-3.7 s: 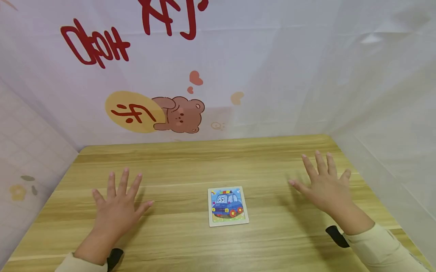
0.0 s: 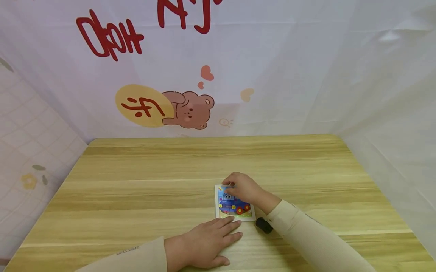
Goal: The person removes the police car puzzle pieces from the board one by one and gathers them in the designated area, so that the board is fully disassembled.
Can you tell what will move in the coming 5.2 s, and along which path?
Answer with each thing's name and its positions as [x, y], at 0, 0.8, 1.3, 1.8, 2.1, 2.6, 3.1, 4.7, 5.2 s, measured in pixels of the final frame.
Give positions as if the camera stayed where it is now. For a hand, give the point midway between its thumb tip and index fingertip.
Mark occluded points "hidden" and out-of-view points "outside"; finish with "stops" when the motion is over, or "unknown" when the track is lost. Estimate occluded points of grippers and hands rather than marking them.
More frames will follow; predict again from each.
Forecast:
light blue corner puzzle piece with yellow mark: [222, 191] [222, 191] [222, 190] [222, 190] [222, 190] [224, 188] [239, 181] [261, 188] [261, 188]
right hand: [223, 191] [221, 192] [222, 192] [222, 192] [222, 191] [223, 188] [239, 180] [259, 187] [260, 188]

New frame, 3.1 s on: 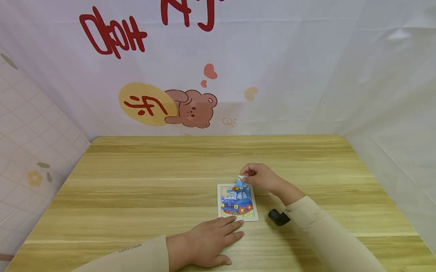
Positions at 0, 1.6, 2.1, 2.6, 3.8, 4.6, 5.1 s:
light blue corner puzzle piece with yellow mark: [241, 181] [264, 188] stops
right hand: [241, 180] [262, 188] [263, 188] [264, 189] [263, 189] [259, 183] [249, 185]

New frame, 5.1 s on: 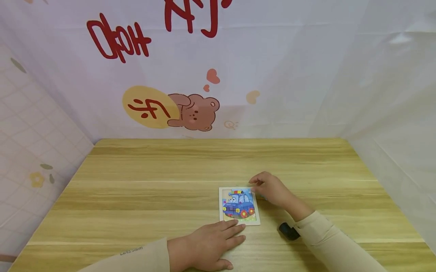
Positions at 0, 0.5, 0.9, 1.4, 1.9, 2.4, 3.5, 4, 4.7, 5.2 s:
right hand: [251, 188] [240, 193] [235, 194] [234, 197] [233, 196] [233, 197] [234, 196] [233, 195] [234, 194] [242, 188]

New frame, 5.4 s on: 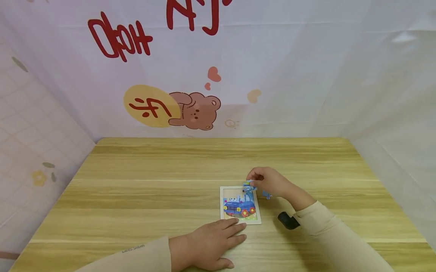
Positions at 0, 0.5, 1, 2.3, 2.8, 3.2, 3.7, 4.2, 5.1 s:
puzzle piece with police siren lights: [249, 186] [266, 185] [275, 189] [283, 193] stops
right hand: [249, 183] [266, 182] [275, 186] [282, 193] [282, 193] [283, 193] [282, 193] [278, 182] [259, 187]

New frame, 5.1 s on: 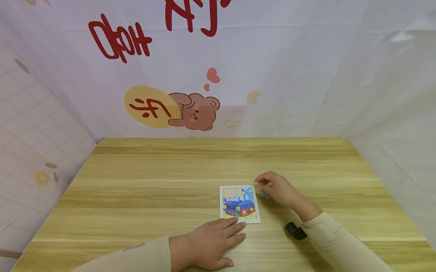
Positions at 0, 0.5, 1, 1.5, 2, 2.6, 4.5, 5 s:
right hand: [258, 186] [251, 191] [246, 194] [246, 196] [245, 196] [246, 200] [247, 192] [251, 187]

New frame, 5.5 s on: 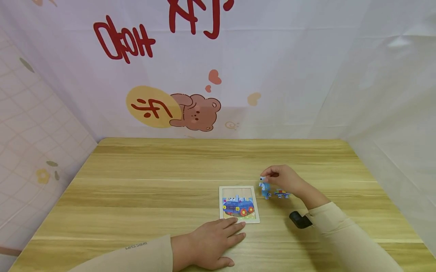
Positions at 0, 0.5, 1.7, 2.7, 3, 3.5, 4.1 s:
blue corner puzzle piece with sky and car roof: [264, 184] [280, 182] [298, 193] stops
right hand: [264, 180] [279, 179] [298, 191] [296, 191] [296, 191] [296, 191] [292, 181]

